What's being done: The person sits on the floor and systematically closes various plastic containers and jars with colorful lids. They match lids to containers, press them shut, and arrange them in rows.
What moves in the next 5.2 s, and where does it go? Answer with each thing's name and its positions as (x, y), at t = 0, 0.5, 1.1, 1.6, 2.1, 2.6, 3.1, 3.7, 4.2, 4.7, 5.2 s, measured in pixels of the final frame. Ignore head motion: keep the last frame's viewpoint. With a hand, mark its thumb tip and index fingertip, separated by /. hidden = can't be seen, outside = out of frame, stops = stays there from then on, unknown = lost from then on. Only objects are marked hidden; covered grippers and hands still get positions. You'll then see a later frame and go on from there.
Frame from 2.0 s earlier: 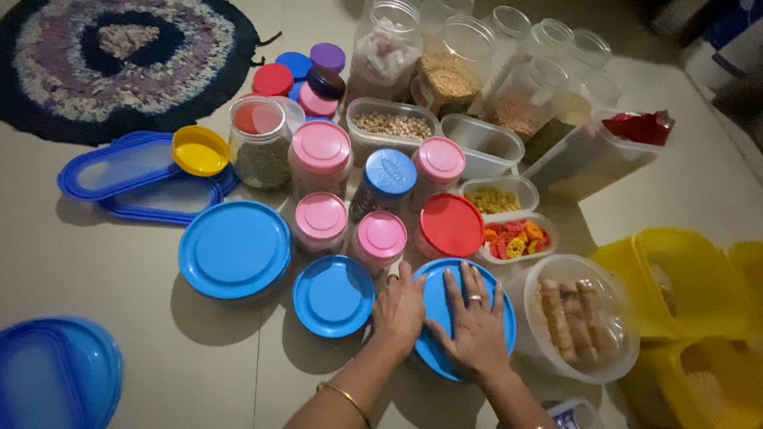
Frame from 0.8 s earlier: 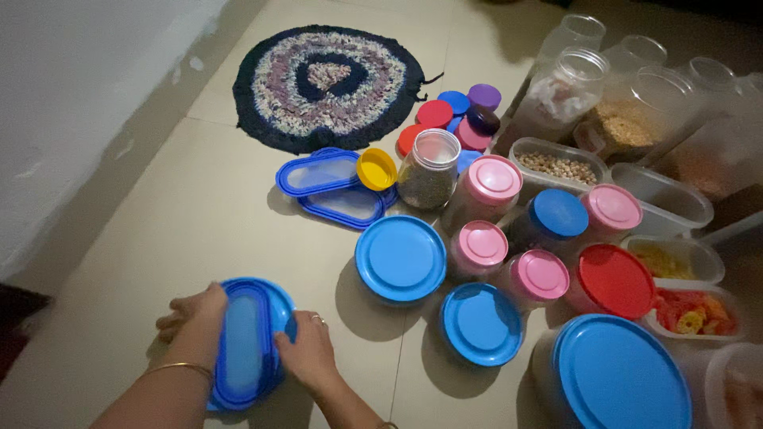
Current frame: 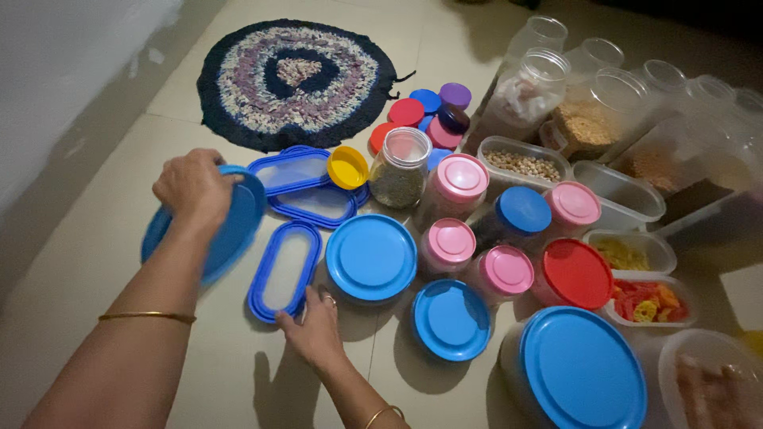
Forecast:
large round blue lid: (205, 226) (312, 141) (581, 228) (739, 317) outside outside (751, 424) (743, 428) (738, 424) (740, 426) (732, 425)
left hand: (237, 177)/(219, 165) (254, 109)/(244, 117) (513, 186)/(504, 173) (646, 287)/(645, 260) (684, 361)/(686, 349) (679, 378)/(679, 353) (686, 415)/(668, 356) (708, 390)/(669, 350) (708, 346)/(672, 339) (707, 347)/(669, 345) (706, 352)/(672, 350)
right hand: (278, 315)/(311, 285) (339, 215)/(353, 203) (629, 253)/(649, 235) outside outside outside outside outside (748, 360)/(760, 372) (721, 342)/(744, 363) (725, 348)/(752, 366)

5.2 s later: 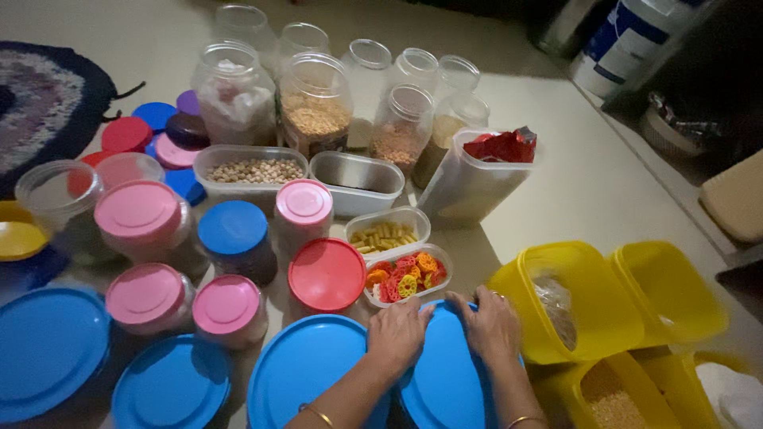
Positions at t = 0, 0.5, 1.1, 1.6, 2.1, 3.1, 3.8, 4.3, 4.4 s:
large round blue lid: (448, 372) (480, 366) hidden hidden hidden (454, 370) stops
oval lid with blue rim: outside outside outside outside outside (350, 216) (427, 272) (410, 281) (408, 282)
left hand: (431, 308)/(415, 313) (409, 322)/(404, 309) outside outside outside (271, 197)/(326, 207) (384, 271)/(381, 266) (366, 267)/(367, 260) (364, 267)/(364, 263)
right hand: (450, 295)/(477, 301) (413, 318)/(436, 282) (12, 320)/outside outside outside (382, 256)/(379, 234) (459, 280)/(470, 257) (437, 276)/(461, 263) (435, 274)/(461, 262)

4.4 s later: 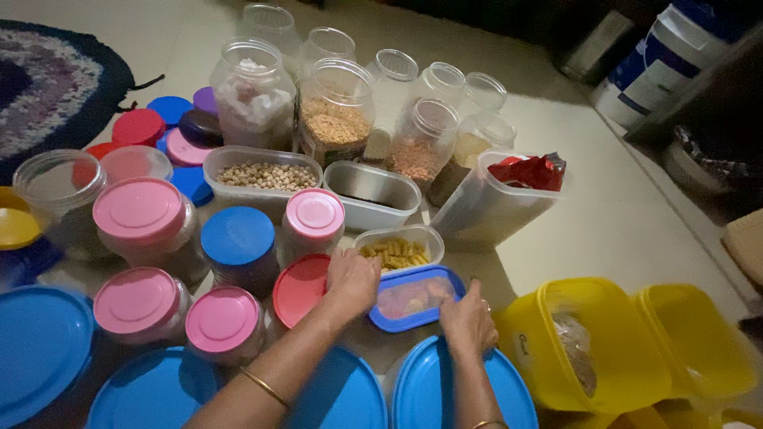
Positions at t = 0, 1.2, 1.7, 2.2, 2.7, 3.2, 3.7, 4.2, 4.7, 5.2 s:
oval lid with blue rim: (415, 298) (414, 301) (404, 339) (397, 362) (429, 309) (433, 302) (415, 317) (407, 317) stops
oval container of colorful snacks: (415, 306) (414, 309) (404, 348) (398, 370) (429, 318) (433, 308) (415, 322) (408, 321) stops
left hand: (370, 278)/(371, 274) (377, 265)/(364, 272) (370, 306)/(361, 318) (400, 335)/(357, 344) (398, 289)/(386, 282) (398, 307)/(381, 279) (409, 313)/(378, 273) (321, 205)/(331, 192) outside outside
right hand: (445, 292)/(474, 282) (477, 305)/(475, 311) (449, 302)/(443, 321) (433, 305)/(433, 319) (481, 271)/(482, 285) (463, 295)/(478, 278) (436, 298)/(457, 274) (385, 281)/(392, 257) (102, 232)/(97, 203) outside

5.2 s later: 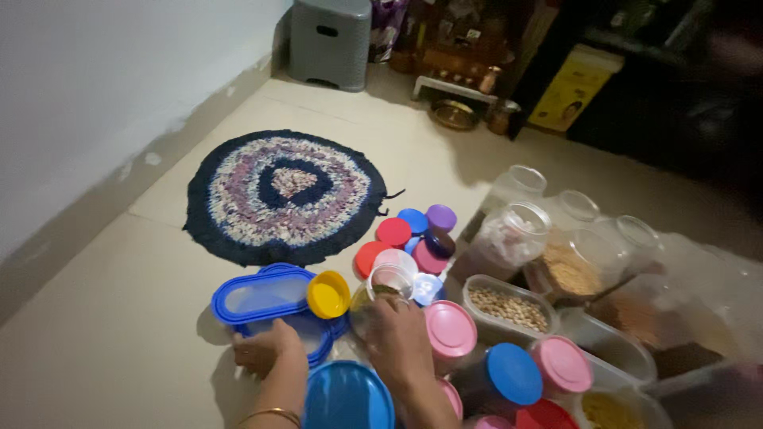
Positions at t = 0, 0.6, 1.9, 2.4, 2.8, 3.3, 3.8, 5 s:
oval lid with blue rim: (292, 335) (289, 314) (638, 360) (679, 392) (653, 428) outside outside outside
oval container of yellow pasta: (620, 412) (620, 412) (620, 412) (620, 412) (620, 412) (620, 412) (620, 412) outside
left hand: (271, 319)/(233, 334) (241, 314)/(244, 319) (609, 308)/(600, 297) (645, 386)/(636, 354) outside/(633, 390) outside/(624, 399) outside/(612, 410) (704, 413)/(655, 395)
right hand: (366, 323)/(369, 310) (308, 317)/(331, 293) (602, 369)/(657, 321) (718, 397)/(754, 389) outside outside outside outside

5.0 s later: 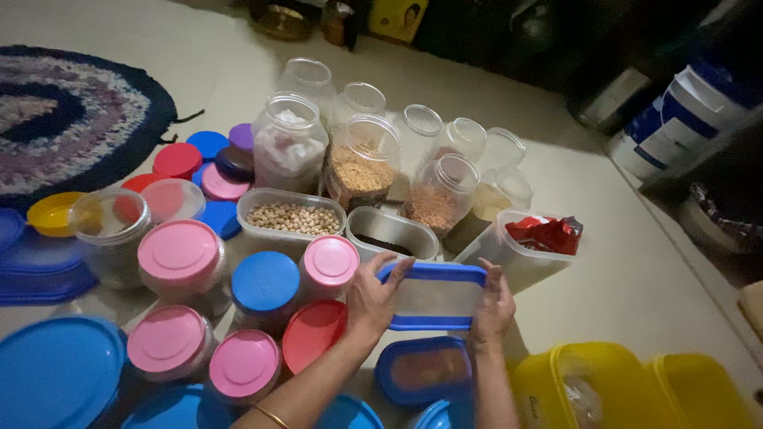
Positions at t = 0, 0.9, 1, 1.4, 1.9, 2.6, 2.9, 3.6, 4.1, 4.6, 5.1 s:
oval lid with blue rim: (435, 297) (411, 317) (416, 314) (422, 289) (412, 294) (432, 308) (423, 304) (407, 300) stops
oval container of yellow pasta: (435, 303) (412, 321) (416, 318) (422, 295) (413, 299) (433, 313) (424, 310) hidden hidden hidden (412, 312)
oval lid with blue rim: (10, 229) (10, 229) (10, 229) (10, 229) (10, 229) (10, 229) (10, 229) (10, 229) outside outside (155, 120)
left hand: (412, 260)/(396, 258) (418, 291)/(371, 299) (415, 280)/(378, 285) (375, 242)/(373, 264) (368, 247)/(363, 280) (380, 286)/(371, 292) (375, 285)/(370, 283) (67, 163)/(75, 155) outside outside (29, 130)/(65, 135)
right hand: (495, 271)/(479, 265) (446, 268)/(443, 271) (456, 267)/(450, 274) (478, 261)/(465, 274) (462, 263)/(453, 281) (467, 284)/(472, 308) (455, 288)/(470, 309) (180, 171)/(166, 158) outside outside (69, 151)/(100, 132)

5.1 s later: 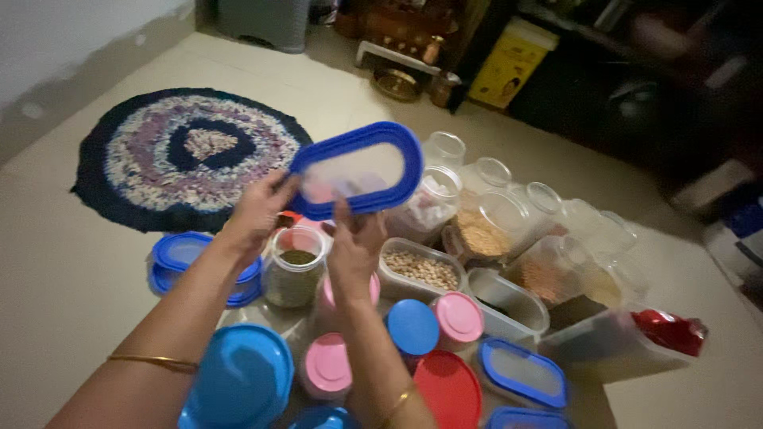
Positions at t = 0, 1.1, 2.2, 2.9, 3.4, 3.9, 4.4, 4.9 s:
oval lid with blue rim: (354, 172) (558, 292) (537, 308) (534, 305) (529, 306) (546, 302) (542, 302) (537, 303)
oval container of dark grains: (507, 304) (507, 304) (507, 304) (514, 322) (511, 323) (522, 318) stops
left hand: (297, 175)/(306, 179) (496, 267)/(492, 249) (501, 329)/(488, 277) (483, 323)/(475, 285) (492, 316)/(485, 275) (491, 300)/(469, 285) (483, 298)/(462, 283) (485, 280)/(473, 279)
right hand: (338, 201)/(347, 186) (563, 312)/(577, 290) (551, 323)/(562, 320) (557, 318)/(562, 308) (553, 300)/(556, 317) (509, 303)/(526, 290) (476, 305)/(505, 278) (492, 296)/(503, 280)

